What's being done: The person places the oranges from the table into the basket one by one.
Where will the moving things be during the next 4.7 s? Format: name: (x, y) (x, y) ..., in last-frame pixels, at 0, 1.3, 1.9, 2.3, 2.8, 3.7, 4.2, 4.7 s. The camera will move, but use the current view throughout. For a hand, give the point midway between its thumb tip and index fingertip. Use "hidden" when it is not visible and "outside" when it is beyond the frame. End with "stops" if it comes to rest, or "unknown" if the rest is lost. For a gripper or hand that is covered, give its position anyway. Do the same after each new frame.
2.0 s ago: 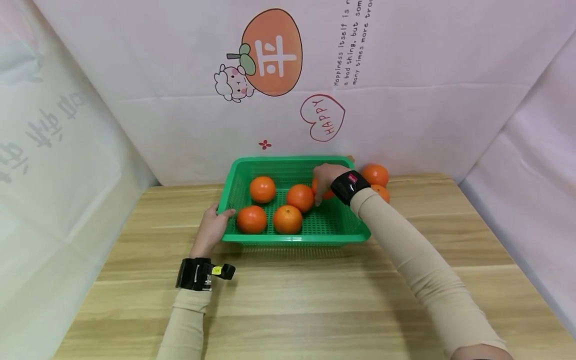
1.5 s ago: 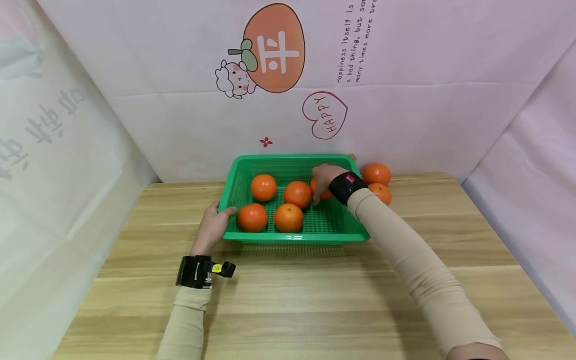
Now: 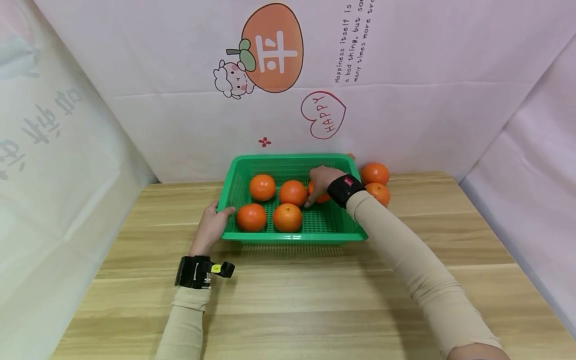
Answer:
right hand: (315, 197) (325, 176) (337, 171) (351, 168) (373, 169) (373, 190) (370, 195) (369, 199)

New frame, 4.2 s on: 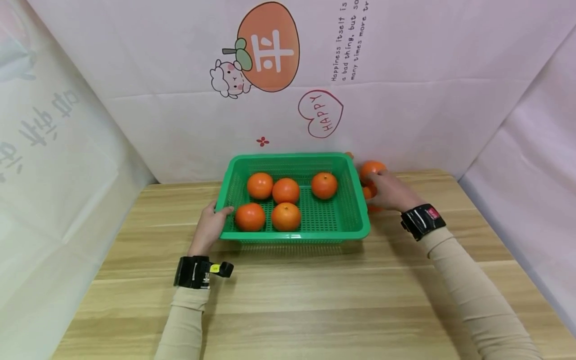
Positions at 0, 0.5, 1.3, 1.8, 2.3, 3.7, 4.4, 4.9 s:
orange: (374, 196) (373, 196) (373, 195) (374, 193) (377, 183) (373, 167) (358, 170) (347, 171)
right hand: (368, 193) (368, 198) (368, 198) (369, 195) (370, 184) (365, 168) (350, 170) (339, 173)

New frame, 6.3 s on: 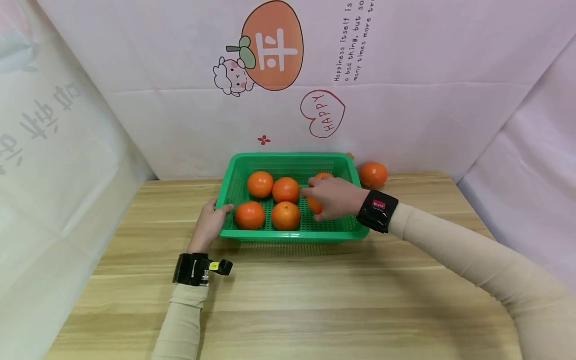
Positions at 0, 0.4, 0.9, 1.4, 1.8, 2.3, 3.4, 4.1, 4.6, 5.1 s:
orange: (320, 202) (317, 210) (318, 213) stops
right hand: (314, 209) (311, 218) (315, 222) (321, 220) (324, 219) (323, 221) (319, 225) (319, 225) (318, 217) (326, 204)

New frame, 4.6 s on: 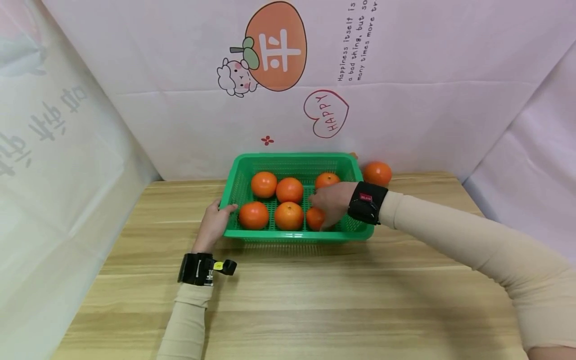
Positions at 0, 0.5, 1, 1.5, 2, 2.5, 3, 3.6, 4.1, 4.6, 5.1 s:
right hand: (322, 217) (329, 204) (342, 185) (361, 156) (381, 148) (383, 154) (379, 160) (376, 168) (373, 174) stops

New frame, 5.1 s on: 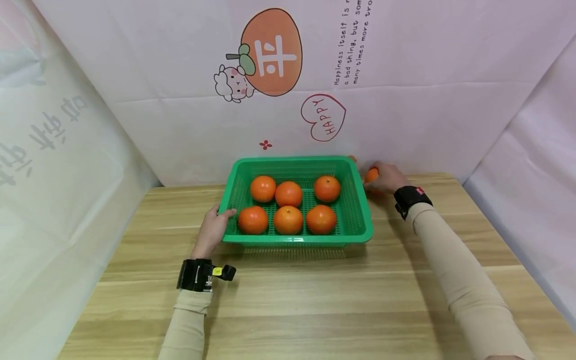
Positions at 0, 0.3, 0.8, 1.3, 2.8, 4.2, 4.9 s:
orange: (377, 177) (377, 176) (379, 176) (383, 172) (373, 160) (333, 164) (312, 190)
right hand: (372, 180) (371, 181) (374, 180) (378, 176) (367, 163) (325, 168) (307, 197)

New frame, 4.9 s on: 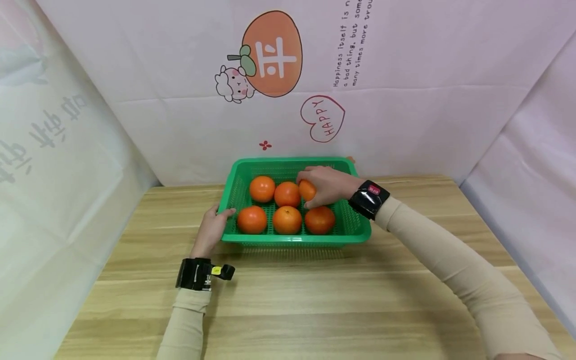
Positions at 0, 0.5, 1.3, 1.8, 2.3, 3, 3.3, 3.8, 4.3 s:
orange: (320, 220) (320, 220) (320, 220) (320, 220) (332, 224) stops
orange: (311, 190) (306, 195) (306, 197) (307, 199) (309, 206) stops
right hand: (307, 197) (300, 202) (301, 203) (303, 207) (306, 217) (305, 219) (305, 219) (306, 204) (325, 182)

